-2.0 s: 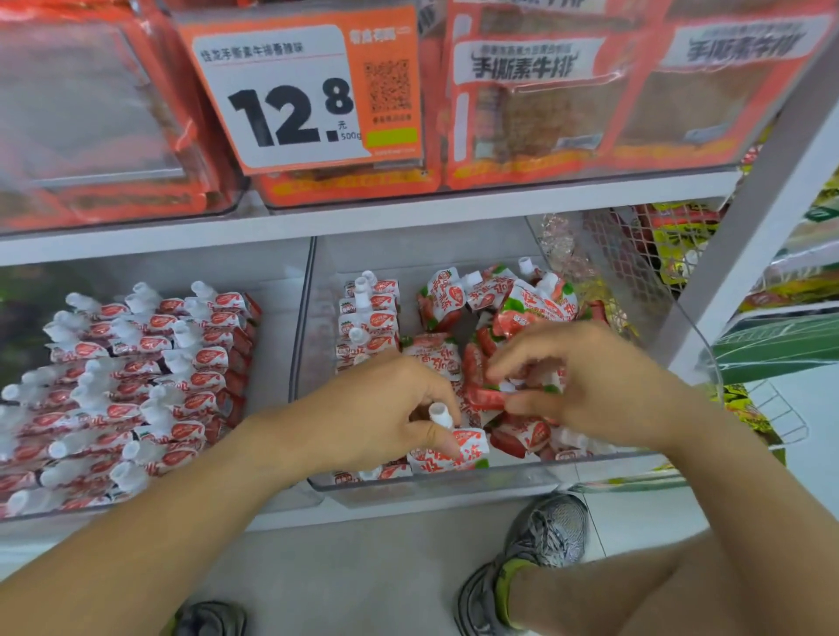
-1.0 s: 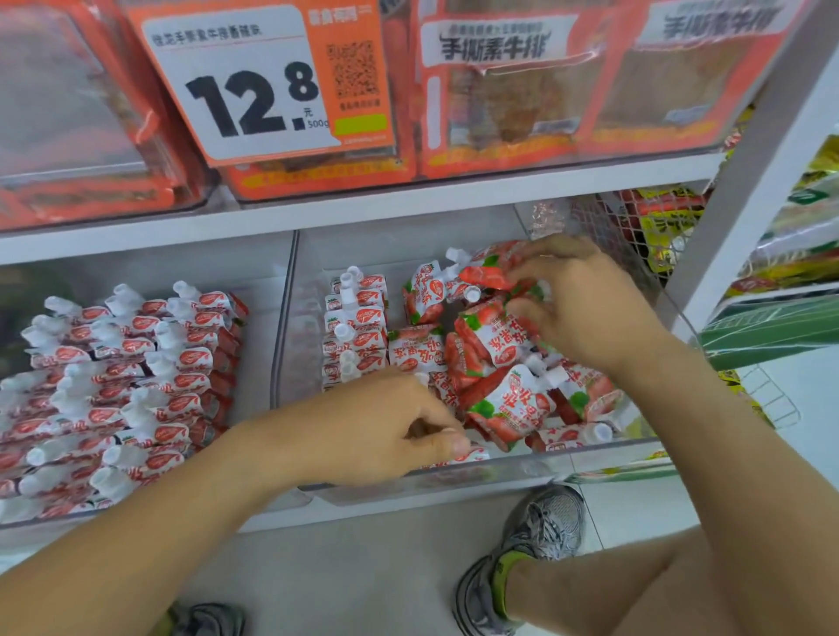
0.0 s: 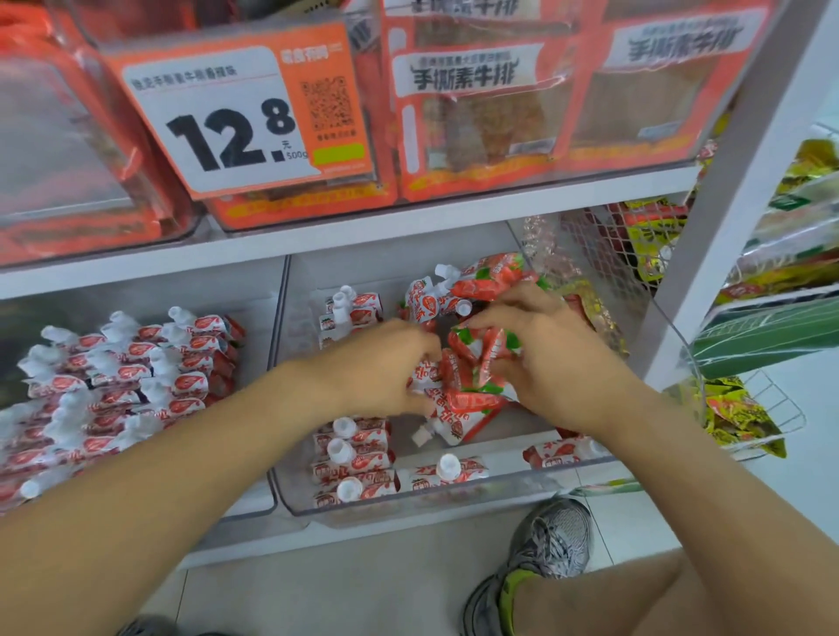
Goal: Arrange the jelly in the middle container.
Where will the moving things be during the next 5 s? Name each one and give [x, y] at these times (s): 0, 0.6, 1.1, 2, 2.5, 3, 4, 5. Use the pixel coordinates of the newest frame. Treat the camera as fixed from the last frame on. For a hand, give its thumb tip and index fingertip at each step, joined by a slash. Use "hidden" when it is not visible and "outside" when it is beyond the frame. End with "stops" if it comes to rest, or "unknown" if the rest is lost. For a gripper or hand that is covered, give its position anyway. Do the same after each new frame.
red and white jelly pouch: [461, 413] [452, 419] [453, 422] [430, 425] [419, 440] [425, 452] stops
red and white jelly pouch: [425, 374] [417, 368] [404, 352] [270, 402] [291, 410] [299, 414] [441, 406] [422, 427]
left hand: [437, 407]/[433, 361] [409, 359]/[413, 358] [397, 304]/[395, 317] [268, 342]/[286, 357] [292, 349]/[308, 363] [299, 361]/[318, 368] [467, 404]/[450, 410] [466, 386]/[463, 355]
right hand: [497, 368]/[469, 321] [444, 408]/[439, 370] [439, 394]/[445, 351] [423, 428]/[428, 403] [433, 441]/[450, 431] [455, 478]/[416, 405] [501, 451]/[486, 404] [500, 422]/[482, 338]

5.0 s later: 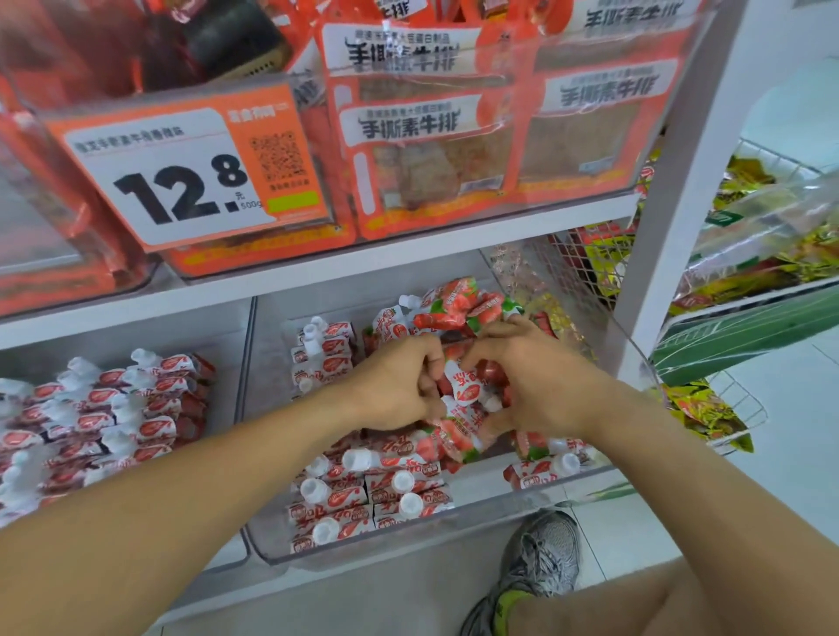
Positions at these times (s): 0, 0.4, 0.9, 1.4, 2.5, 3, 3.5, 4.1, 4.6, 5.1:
red and white jelly pouch: [400, 455] [400, 455] [400, 455] [406, 434] [402, 447] stops
red and white jelly pouch: hidden hidden [456, 346] [475, 360] [464, 341] [423, 377] [391, 421] stops
red and white jelly pouch: hidden hidden hidden hidden hidden hidden [377, 368] [375, 368] [377, 383] [384, 397]
left hand: [442, 410]/[436, 380] [449, 390]/[436, 379] [465, 407]/[445, 394] [427, 437]/[416, 384] [408, 451]/[431, 425] [418, 447]/[405, 450] [270, 456]/[248, 392] [262, 459]/[242, 397] [257, 459]/[238, 396] [254, 458]/[240, 396]
right hand: [476, 445]/[454, 361] [461, 454]/[426, 369] [482, 364]/[479, 322] [474, 388]/[481, 357] [455, 356]/[467, 336] [416, 390]/[434, 366] [403, 420]/[376, 409] [374, 381]/[372, 336] [381, 382]/[391, 371] [395, 400]/[371, 392]

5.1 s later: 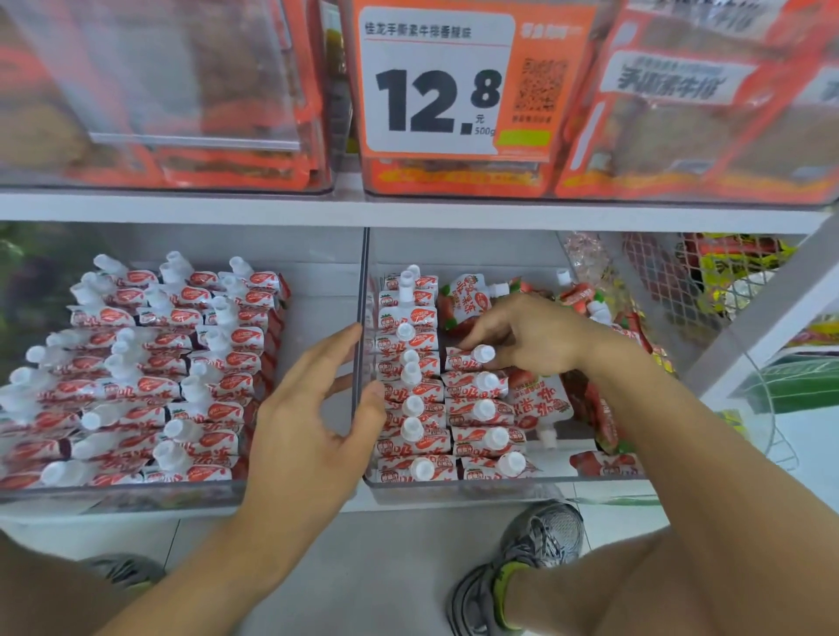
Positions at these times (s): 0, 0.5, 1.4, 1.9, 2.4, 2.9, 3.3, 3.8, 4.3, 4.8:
red and white jelly pouch: [540, 400] [540, 400] [562, 341] [459, 343] [372, 382] [414, 402] [461, 320] [515, 278] [466, 340] [484, 342]
red and white jelly pouch: hidden [472, 301] [472, 301] [472, 301] [461, 314] [585, 329] [545, 398] [550, 386] stops
left hand: [377, 385]/[363, 324] [378, 384]/[367, 321] [400, 383]/[379, 315] [482, 356]/[467, 301] [377, 375]/[368, 319] [420, 394]/[399, 333] [464, 326]/[440, 282] [415, 320]/[412, 265] [373, 372]/[374, 305] [492, 330]/[492, 292]
right hand: [480, 364]/[457, 351] [510, 361]/[476, 328] [551, 363]/[547, 313] [520, 340]/[514, 288] [477, 340]/[445, 292] [565, 374]/[596, 295] [549, 364]/[630, 392] [508, 285]/[541, 271] [469, 341]/[453, 331] [500, 340]/[479, 329]

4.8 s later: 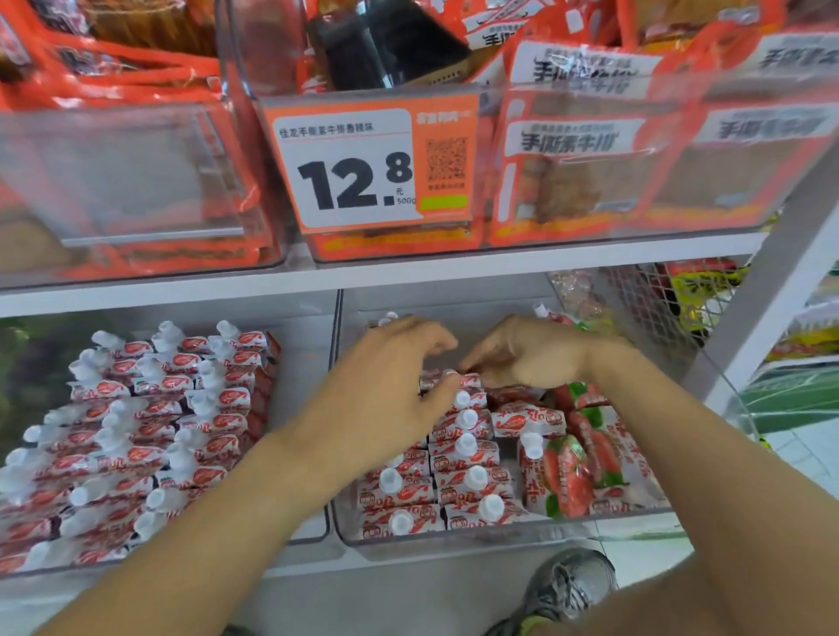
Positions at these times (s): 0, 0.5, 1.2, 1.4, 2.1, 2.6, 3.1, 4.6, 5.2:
red and white jelly pouch: [528, 422] [525, 410] [443, 359] [441, 360] [448, 360] stops
red and white jelly pouch: hidden hidden hidden hidden [506, 376] [504, 312] [447, 335] stops
red and white jelly pouch: [558, 477] [558, 477] [558, 477] [558, 477] [558, 477] [558, 477] [558, 477] [552, 464] [510, 404]
left hand: [457, 374]/[456, 336] [473, 384]/[469, 377] [353, 403]/[345, 342] [351, 404]/[344, 341] [349, 399]/[338, 347] [346, 399]/[337, 348] [351, 397]/[338, 349] [363, 384]/[349, 343] [513, 365]/[505, 386]
right hand: [479, 379]/[459, 369] [516, 435]/[503, 408] [434, 359]/[446, 355] [451, 365]/[433, 359] [514, 400]/[499, 350] [506, 319]/[506, 299] [456, 336]/[452, 325] [543, 461]/[567, 434] [515, 433]/[514, 387]

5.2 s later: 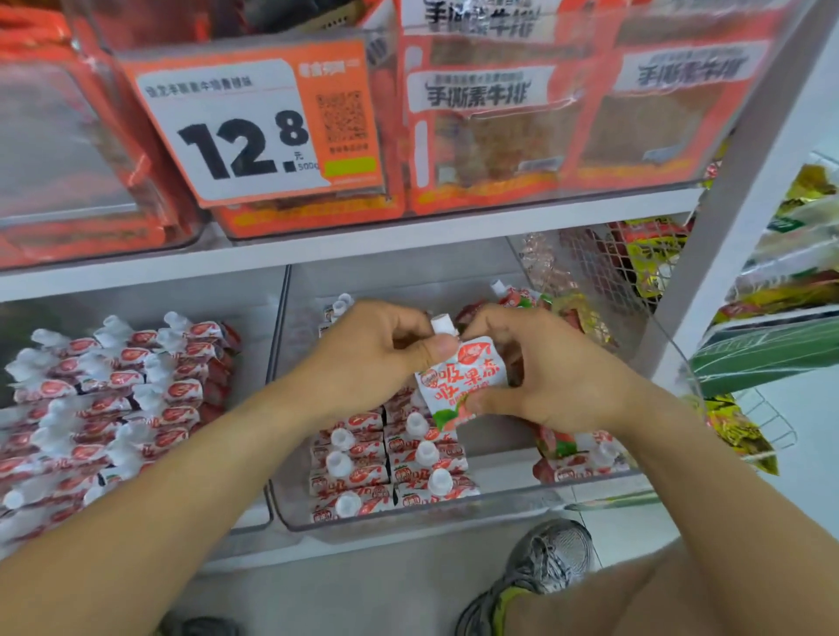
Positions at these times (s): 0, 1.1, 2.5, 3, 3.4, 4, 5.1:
red and white jelly pouch: [461, 380] [411, 293] [400, 298] [397, 303] [406, 303] stops
red and white jelly pouch: [577, 443] [577, 443] [577, 443] [577, 443] [577, 443] [577, 443] [567, 401]
left hand: [456, 340]/[450, 361] [293, 337]/[282, 299] [287, 338]/[280, 299] [287, 335]/[279, 300] [287, 336]/[281, 302] [284, 337]/[283, 303] [574, 437]/[549, 378]
right hand: [463, 408]/[461, 362] [422, 293]/[425, 280] [412, 312]/[419, 304] [396, 300]/[392, 278] [436, 298]/[414, 295] [425, 295]/[423, 306] [557, 451]/[543, 362]

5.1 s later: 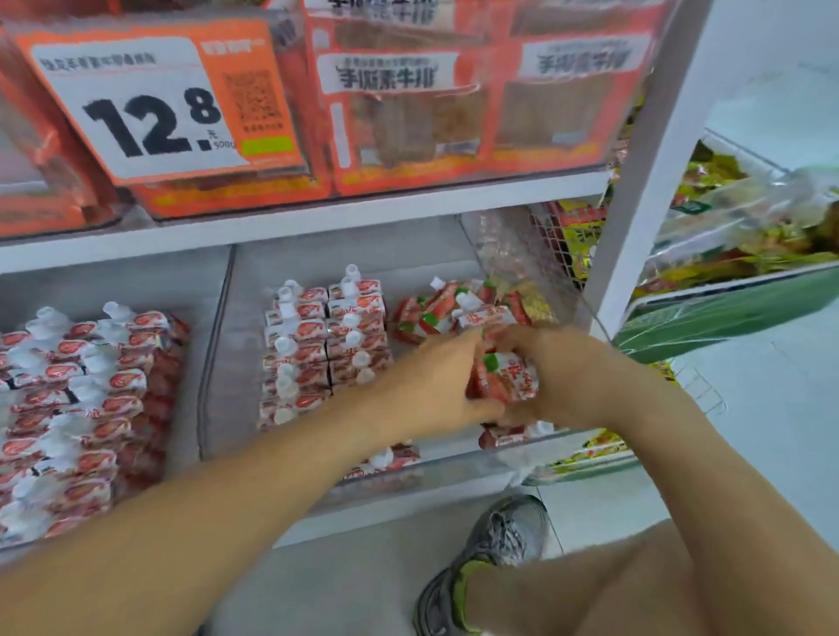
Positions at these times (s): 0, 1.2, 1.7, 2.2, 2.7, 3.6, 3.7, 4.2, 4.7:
red and white jelly pouch: [505, 375] [431, 333] [438, 418] [442, 420] [455, 403] [453, 416] stops
red and white jelly pouch: [485, 319] [485, 319] [485, 319] [485, 319] [466, 343] [443, 386] [441, 387] [421, 395] [439, 381]
left hand: [508, 407]/[488, 355] [418, 367]/[408, 338] [391, 418]/[387, 392] [402, 441]/[402, 384] [472, 428]/[452, 377] [394, 470]/[378, 374] [392, 466]/[378, 369] [398, 455]/[382, 348] [484, 434]/[471, 365]
right hand: [494, 421]/[483, 340] [476, 368]/[464, 327] [440, 419]/[437, 408] [468, 401]/[438, 402] [453, 361]/[472, 316] [473, 389]/[441, 379] [486, 398]/[439, 382] [471, 424]/[431, 399] [503, 376]/[474, 338]

